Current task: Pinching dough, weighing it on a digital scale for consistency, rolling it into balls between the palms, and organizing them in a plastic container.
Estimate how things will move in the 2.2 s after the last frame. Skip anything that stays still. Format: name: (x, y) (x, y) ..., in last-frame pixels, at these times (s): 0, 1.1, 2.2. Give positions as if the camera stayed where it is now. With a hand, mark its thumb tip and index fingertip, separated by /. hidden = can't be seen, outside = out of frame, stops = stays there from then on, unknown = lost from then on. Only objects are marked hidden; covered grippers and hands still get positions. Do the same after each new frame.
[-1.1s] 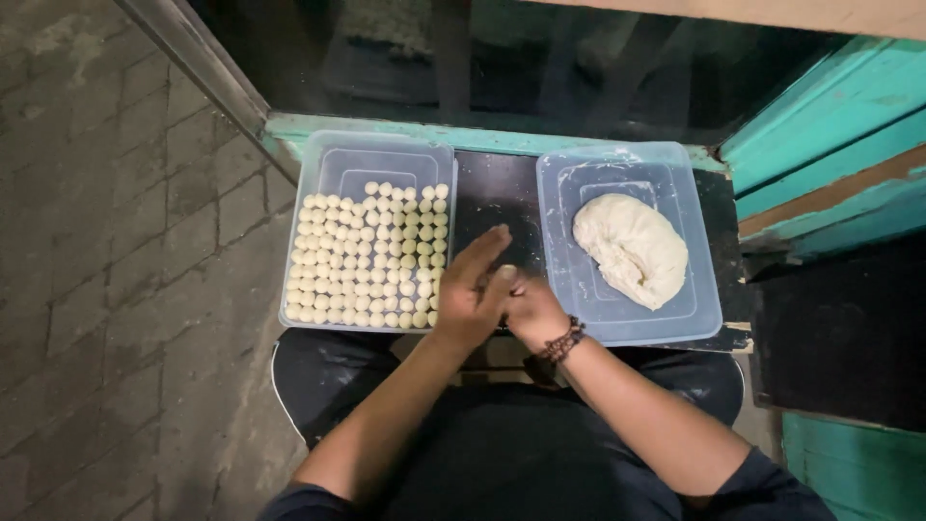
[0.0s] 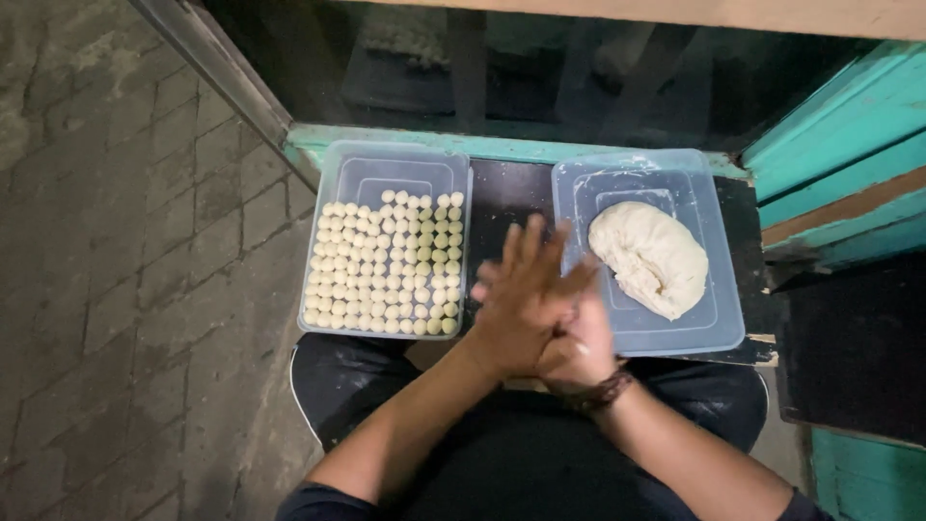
left hand: (609, 389)/(629, 304) (594, 354)/(597, 260) (502, 277)/(502, 269)
right hand: (611, 332)/(594, 277) (619, 257)/(549, 263) (550, 252)/(513, 244)

